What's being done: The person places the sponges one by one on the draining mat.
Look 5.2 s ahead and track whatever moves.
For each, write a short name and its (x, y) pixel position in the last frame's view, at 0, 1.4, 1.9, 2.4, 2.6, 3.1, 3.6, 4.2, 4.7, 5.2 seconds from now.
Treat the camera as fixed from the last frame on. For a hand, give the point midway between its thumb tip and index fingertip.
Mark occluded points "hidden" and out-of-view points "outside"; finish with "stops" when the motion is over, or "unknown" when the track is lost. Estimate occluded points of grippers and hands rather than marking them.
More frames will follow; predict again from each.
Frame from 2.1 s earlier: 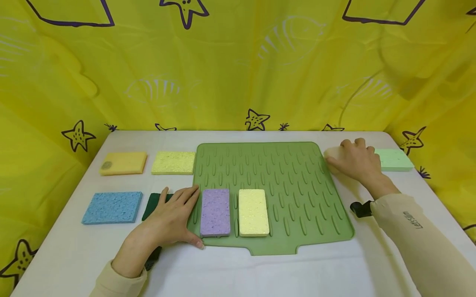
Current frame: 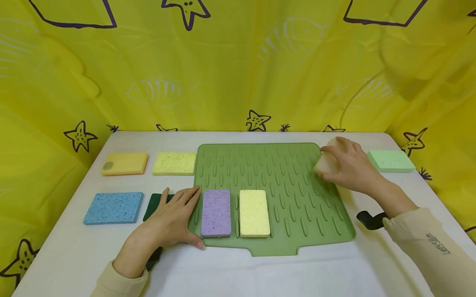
beige sponge: (331, 159) (316, 177) (310, 186) (304, 193) (301, 197) (295, 206) (292, 211) stops
right hand: (326, 163) (310, 182) (307, 187) (300, 192) (297, 196) (291, 205) (287, 211) (285, 215) (285, 216) (290, 204)

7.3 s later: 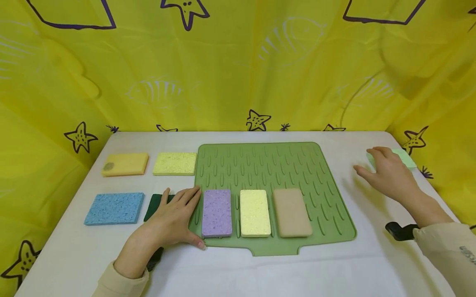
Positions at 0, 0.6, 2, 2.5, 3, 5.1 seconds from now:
mint green sponge: (391, 158) (391, 158) (388, 158) (387, 158) (388, 158) (358, 163)
right hand: (367, 158) (384, 159) (384, 154) (383, 151) (386, 154) (353, 167)

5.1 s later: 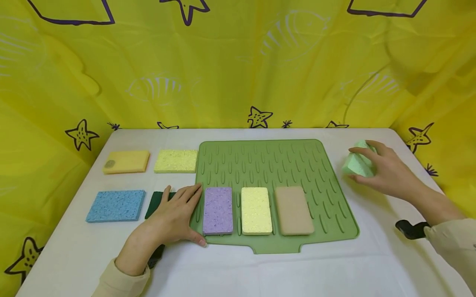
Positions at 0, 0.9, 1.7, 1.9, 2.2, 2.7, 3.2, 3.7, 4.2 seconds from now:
mint green sponge: (361, 161) (346, 175) (335, 192) (334, 196) (331, 202) (329, 206) stops
right hand: (356, 164) (341, 183) (332, 194) (330, 197) (328, 203) (325, 208) (326, 208) (336, 182) (340, 171)

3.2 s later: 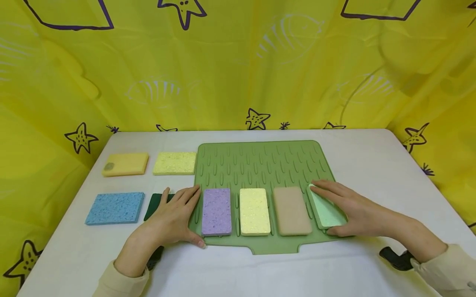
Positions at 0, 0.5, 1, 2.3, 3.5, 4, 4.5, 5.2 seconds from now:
dark green and yellow scouring sponge: (164, 207) (164, 207) (164, 207) (169, 206) (181, 178) (200, 167) (223, 163) (261, 161)
right hand: (323, 208) (333, 182) (337, 171) (331, 170) stops

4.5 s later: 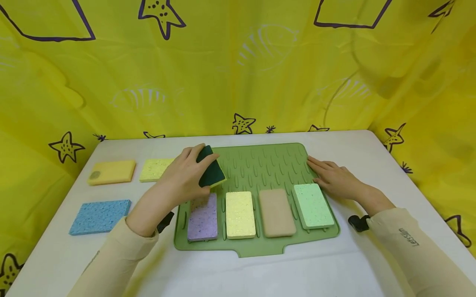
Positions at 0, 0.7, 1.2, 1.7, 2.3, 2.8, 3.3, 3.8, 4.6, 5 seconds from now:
dark green and yellow scouring sponge: (208, 167) (246, 164) (267, 164) (280, 162) (290, 161) (295, 162) stops
left hand: (217, 171) (254, 165) (274, 165) (286, 163) (297, 162) (302, 164) (305, 165) (301, 159) (252, 143) (229, 146)

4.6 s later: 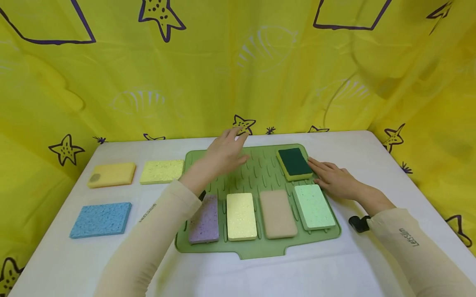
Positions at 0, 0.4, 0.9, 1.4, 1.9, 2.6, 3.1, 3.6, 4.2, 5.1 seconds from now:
speckled yellow sponge: (162, 172) (162, 172) (162, 172) (162, 172) (163, 171) (163, 171) (164, 171) (164, 171) (172, 166) (190, 163)
left hand: (253, 144) (229, 147) (195, 152) (178, 162) (178, 169) (177, 167) (177, 166) (177, 167) (184, 159) (201, 159)

